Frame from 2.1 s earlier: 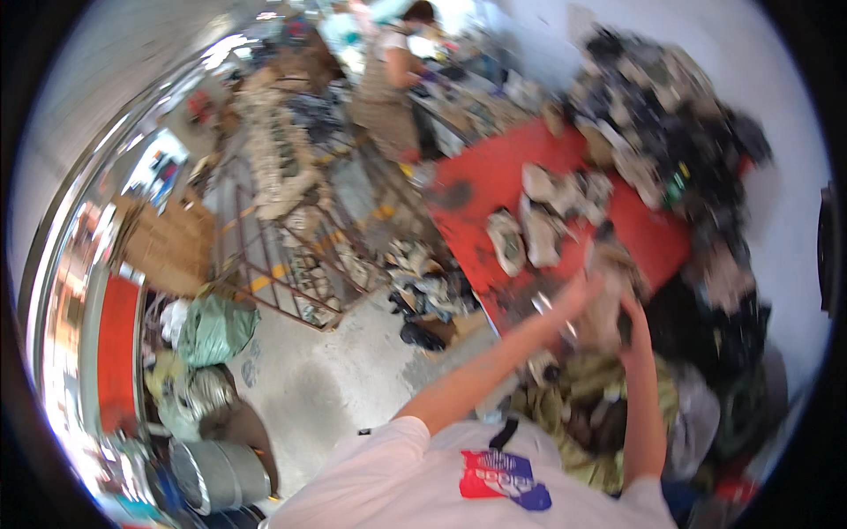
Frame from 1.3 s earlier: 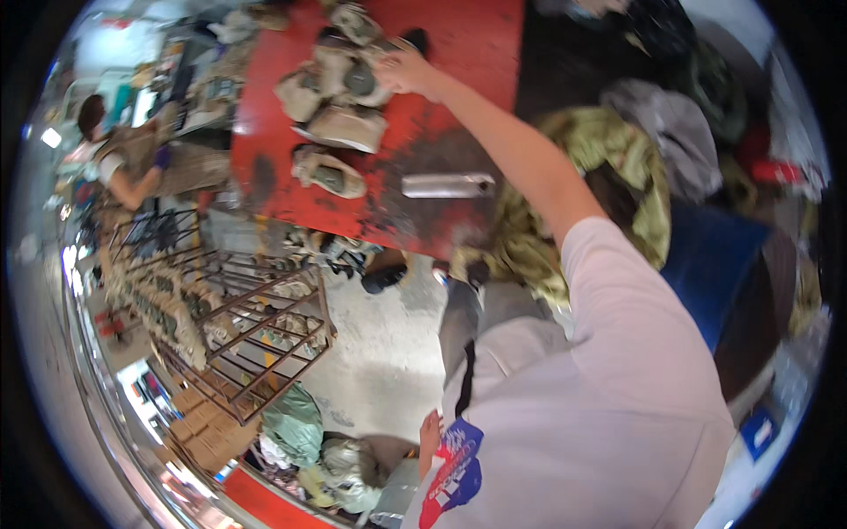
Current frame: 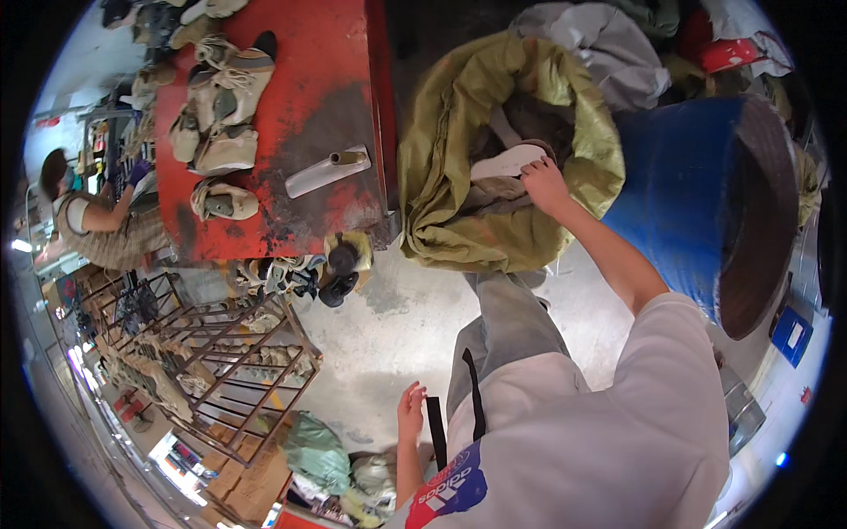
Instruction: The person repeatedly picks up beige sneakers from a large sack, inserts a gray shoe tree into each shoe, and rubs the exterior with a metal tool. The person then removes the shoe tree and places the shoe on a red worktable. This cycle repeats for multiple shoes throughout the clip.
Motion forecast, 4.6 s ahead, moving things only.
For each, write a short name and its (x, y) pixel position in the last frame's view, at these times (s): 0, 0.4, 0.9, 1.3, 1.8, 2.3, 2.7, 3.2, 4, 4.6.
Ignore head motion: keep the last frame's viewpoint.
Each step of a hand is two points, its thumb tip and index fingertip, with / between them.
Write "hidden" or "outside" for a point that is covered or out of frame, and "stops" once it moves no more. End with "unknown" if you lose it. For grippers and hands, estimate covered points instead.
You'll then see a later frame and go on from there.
beige sneaker: (510, 164) (568, 339) (572, 355) (632, 322) (613, 333) (625, 388) (594, 395) (568, 377) (517, 396) (425, 446)
gray shoe tree: hidden hidden hidden hidden hidden (676, 199) (680, 186) (700, 216) (695, 432) (574, 476)
left hand: (416, 391)/(416, 383) (545, 386)/(496, 353) (561, 393)/(558, 364) (631, 374)/(610, 341) (632, 389)/(633, 351) (662, 379)/(635, 321) (614, 403)/(602, 355) (586, 394)/(577, 345) (522, 493)/(543, 392) (444, 490)/(445, 433)
right hand: (531, 187)/(529, 186) (632, 336)/(631, 334) (624, 390)/(628, 366) (676, 336)/(673, 325) (693, 231)/(688, 218) (674, 216)/(682, 210) (670, 205)/(686, 193) (709, 210)/(702, 202) (696, 429)/(668, 453) (606, 492)/(604, 435)

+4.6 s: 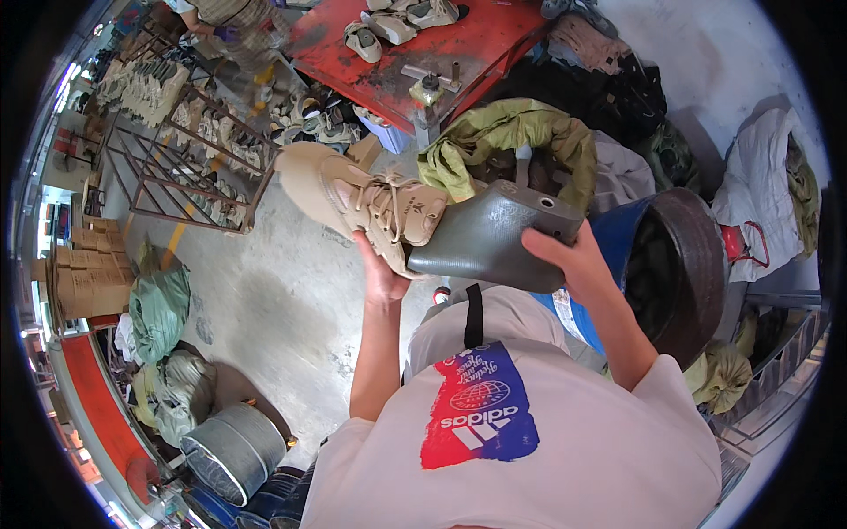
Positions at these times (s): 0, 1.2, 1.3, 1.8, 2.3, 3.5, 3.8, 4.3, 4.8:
beige sneaker: (360, 205) (380, 53) (388, 45) (387, 42) (394, 43) (405, 55) (398, 66) (393, 74) (410, 45)
gray shoe tree: (492, 238) (421, 94) (435, 96) (432, 56) (430, 57) (405, 54) (399, 65) (393, 74) (410, 44)
metal shoehorn tool with handle: (430, 77) (430, 77) (430, 77) (430, 86) (488, 71) hidden hidden (465, 166) (450, 94)
left hand: (347, 231)/(387, 203) (374, 53)/(368, 50) (397, 44)/(391, 44) (401, 45)/(389, 33) (403, 33)/(402, 30) (478, 82)/(467, 78) (477, 98)/(470, 94) (470, 104)/(463, 103) (454, 79)/(460, 75)
right hand: (528, 234)/(531, 206) (437, 79)/(420, 86) (442, 89)/(427, 99) (457, 97)/(461, 96) (541, 82)/(541, 79) (442, 151)/(448, 152) (432, 163)/(440, 168) (474, 171)/(480, 173) (460, 87)/(458, 82)

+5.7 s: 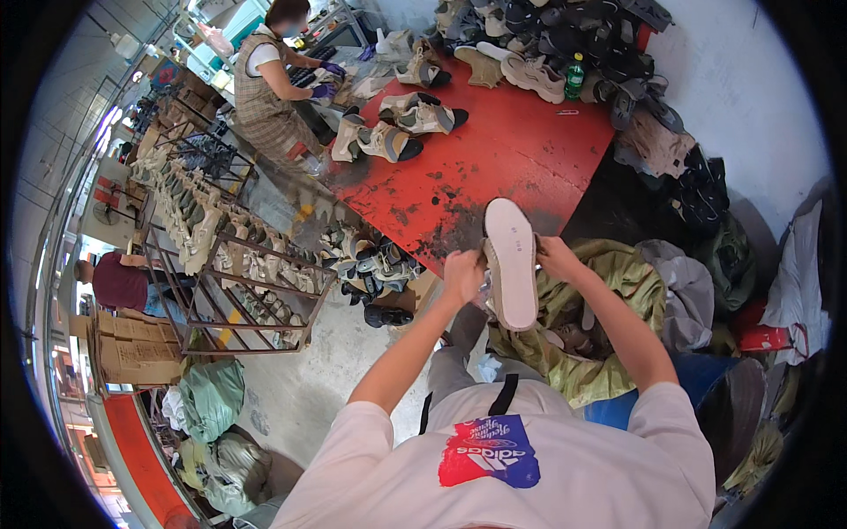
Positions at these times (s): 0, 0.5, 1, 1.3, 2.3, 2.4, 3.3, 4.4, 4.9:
beige sneaker: (511, 264) (510, 253) (505, 214) (501, 152) hidden hidden hidden hidden hidden
gray shoe tree: (511, 264) (518, 237) (517, 197) (518, 136) hidden hidden hidden hidden hidden
beige sneaker: hidden hidden hidden hidden (572, 341) (572, 340) (636, 337) (673, 461) (666, 466)
left hand: (484, 256)/(480, 259) (491, 244)/(508, 241) (443, 337)/(445, 336) (383, 403)/(383, 399) (347, 426)/(346, 430) (346, 437)/(345, 442) (466, 454)/(464, 445) (650, 482)/(641, 474) (645, 489)/(630, 481)
right hand: (536, 254)/(528, 246) (539, 261)/(544, 240) (502, 205)/(532, 197) (465, 144)/(473, 146) (560, 345)/(565, 349) (560, 346)/(564, 350) (643, 354)/(645, 354) (660, 496)/(667, 490) (661, 495)/(675, 483)

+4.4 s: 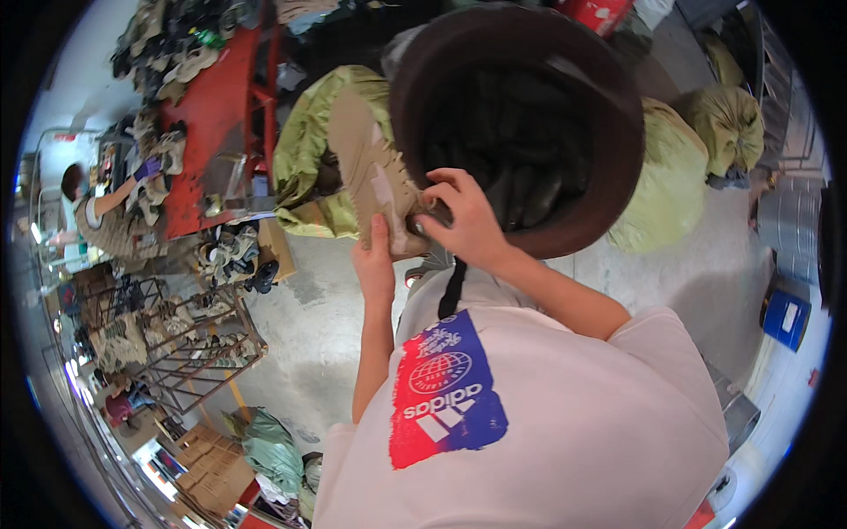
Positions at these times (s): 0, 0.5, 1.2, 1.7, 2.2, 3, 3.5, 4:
beige sneaker: (373, 175) (384, 186) (365, 241) (373, 280) (386, 316) (393, 323) (382, 306) (375, 296)
left hand: (375, 218)/(386, 217) (381, 229)/(392, 234) (363, 308)/(364, 305) (383, 320)/(384, 313) (384, 333)/(397, 329) (388, 336)/(402, 330) (377, 316)/(388, 316) (370, 303)/(380, 305)
right hand: (422, 222)/(427, 208) (431, 219)/(437, 191) (438, 229)/(436, 208) (456, 271)/(440, 259) (478, 224)/(482, 227) (476, 148)/(491, 156) (514, 133)/(522, 135) (546, 159)/(550, 142)

